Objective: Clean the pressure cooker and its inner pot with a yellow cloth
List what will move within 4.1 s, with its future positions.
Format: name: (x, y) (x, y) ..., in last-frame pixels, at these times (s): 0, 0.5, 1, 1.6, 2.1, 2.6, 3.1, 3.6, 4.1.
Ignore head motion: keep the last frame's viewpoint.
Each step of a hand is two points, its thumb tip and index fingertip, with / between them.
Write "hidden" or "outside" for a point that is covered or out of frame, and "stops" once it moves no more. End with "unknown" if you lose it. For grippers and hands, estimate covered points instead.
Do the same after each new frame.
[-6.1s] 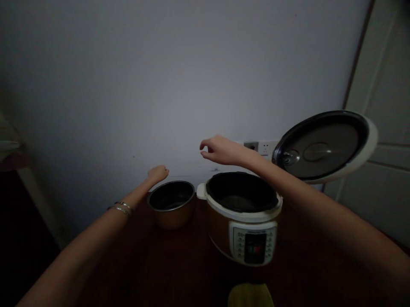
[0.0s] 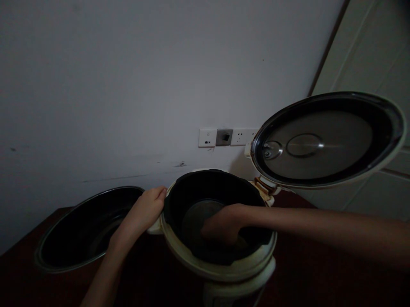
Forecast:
yellow cloth: hidden hidden (201, 206) (230, 220) (217, 220) (204, 220) (212, 200) (209, 206) (215, 220)

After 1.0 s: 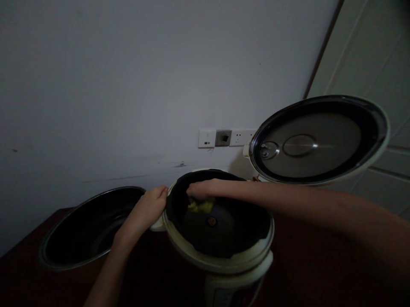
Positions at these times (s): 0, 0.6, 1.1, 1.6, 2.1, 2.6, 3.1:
yellow cloth: (201, 206) (230, 218) (217, 218) (205, 219) (212, 199) (209, 205) (215, 218)
right hand: (197, 201)/(194, 205) (226, 211)/(220, 211) (212, 236)/(206, 244) (197, 209)/(194, 214) (215, 197)/(208, 196) (209, 206)/(209, 202) (229, 222)/(216, 226)

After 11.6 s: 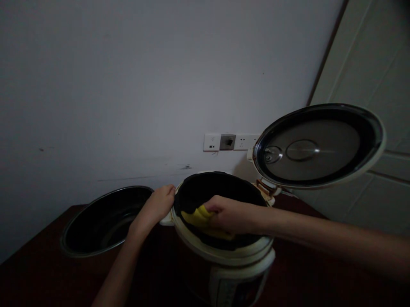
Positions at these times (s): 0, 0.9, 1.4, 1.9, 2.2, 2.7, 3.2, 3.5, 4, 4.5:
yellow cloth: (202, 220) (212, 228) (225, 181) (233, 188) (254, 225) (251, 228) (213, 183) (215, 180) (249, 225) (186, 208)
right hand: (214, 229)/(208, 232) (190, 211)/(185, 226) (235, 200)/(238, 202) (245, 205)/(247, 207) (231, 239)/(241, 248) (237, 244)/(244, 248) (225, 195)/(224, 198) (227, 190)/(223, 196) (214, 236)/(216, 228) (188, 196)/(186, 203)

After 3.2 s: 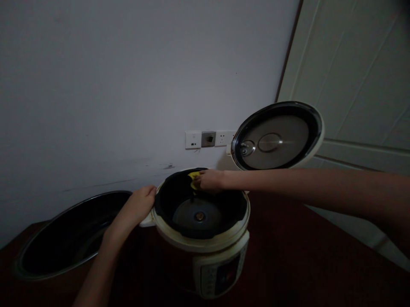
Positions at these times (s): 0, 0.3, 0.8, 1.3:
yellow cloth: (195, 180) (197, 177) (228, 215) (167, 208)
right hand: (208, 190)/(207, 193) (209, 185)/(205, 191) (197, 230)/(198, 222) (170, 195)/(167, 202)

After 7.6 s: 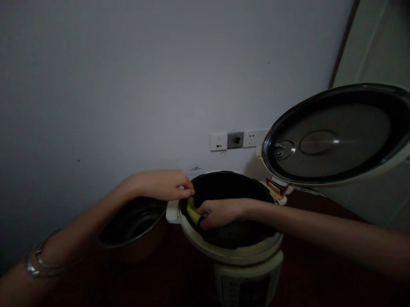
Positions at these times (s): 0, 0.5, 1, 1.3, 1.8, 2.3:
yellow cloth: (193, 212) (192, 208) (187, 195) (190, 183) (199, 188) (207, 193)
left hand: (192, 196)/(191, 204) (178, 186)/(181, 184) (181, 191)/(183, 200) stops
right hand: (203, 230)/(203, 232) (195, 220)/(198, 224) (192, 203)/(187, 193) (196, 190)/(190, 188) (245, 205)/(243, 200) (217, 197)/(222, 201)

